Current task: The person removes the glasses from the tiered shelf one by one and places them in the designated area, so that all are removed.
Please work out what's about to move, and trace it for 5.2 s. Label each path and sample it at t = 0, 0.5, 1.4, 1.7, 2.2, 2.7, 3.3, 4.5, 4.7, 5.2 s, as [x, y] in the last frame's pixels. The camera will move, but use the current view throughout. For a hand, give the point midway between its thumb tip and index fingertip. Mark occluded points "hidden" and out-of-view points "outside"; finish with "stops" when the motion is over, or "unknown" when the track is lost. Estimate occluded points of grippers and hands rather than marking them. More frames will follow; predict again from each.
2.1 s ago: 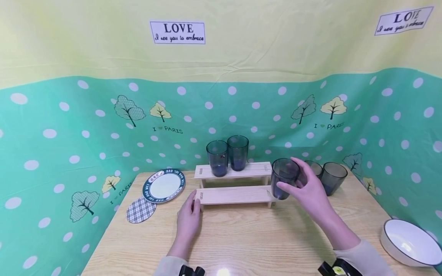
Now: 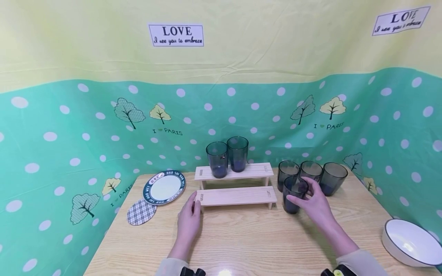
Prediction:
dark translucent glass: [238, 154] [238, 154] [238, 154] [238, 154] [238, 154] [238, 154] [238, 154] [238, 155] [240, 155] [247, 157]
right hand: [294, 187] [295, 189] [299, 181] [296, 172] [274, 159] [253, 147] [240, 143] [236, 144] [239, 145] [246, 147]

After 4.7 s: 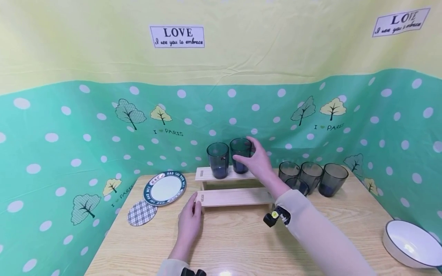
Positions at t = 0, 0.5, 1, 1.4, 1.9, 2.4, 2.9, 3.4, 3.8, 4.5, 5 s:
dark translucent glass: [240, 156] [247, 158] [253, 161] [260, 163] [274, 164] [293, 163] [316, 163] [329, 173] [330, 182] [322, 191] [319, 195]
right hand: [239, 145] [246, 148] [251, 151] [259, 153] [274, 153] [295, 151] [318, 152] [331, 160] [334, 171] [324, 182] [320, 186]

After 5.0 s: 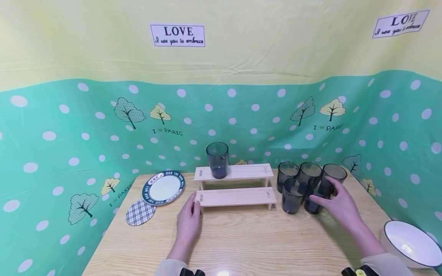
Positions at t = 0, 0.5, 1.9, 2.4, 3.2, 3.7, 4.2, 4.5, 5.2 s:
right hand: [319, 186] [318, 187] [283, 164] [252, 157] [222, 153] [218, 150] stops

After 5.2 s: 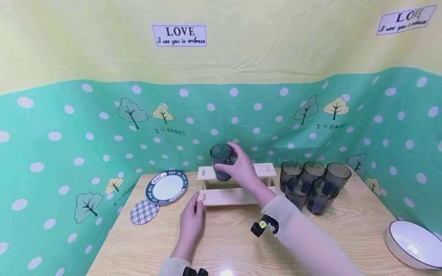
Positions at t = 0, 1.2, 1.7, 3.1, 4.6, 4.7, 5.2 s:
dark translucent glass: [222, 163] [247, 175] [268, 175] [342, 171] [360, 192] [359, 193] [353, 198]
right hand: [220, 153] [245, 165] [269, 166] [346, 159] [368, 181] [366, 182] [359, 186]

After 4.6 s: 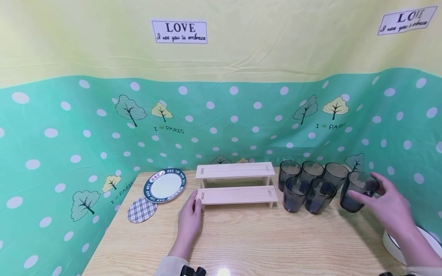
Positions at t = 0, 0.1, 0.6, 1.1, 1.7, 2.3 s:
dark translucent glass: [358, 192] [357, 193] [351, 198] [349, 198] stops
right hand: [366, 180] [365, 181] [357, 186] [354, 188] stops

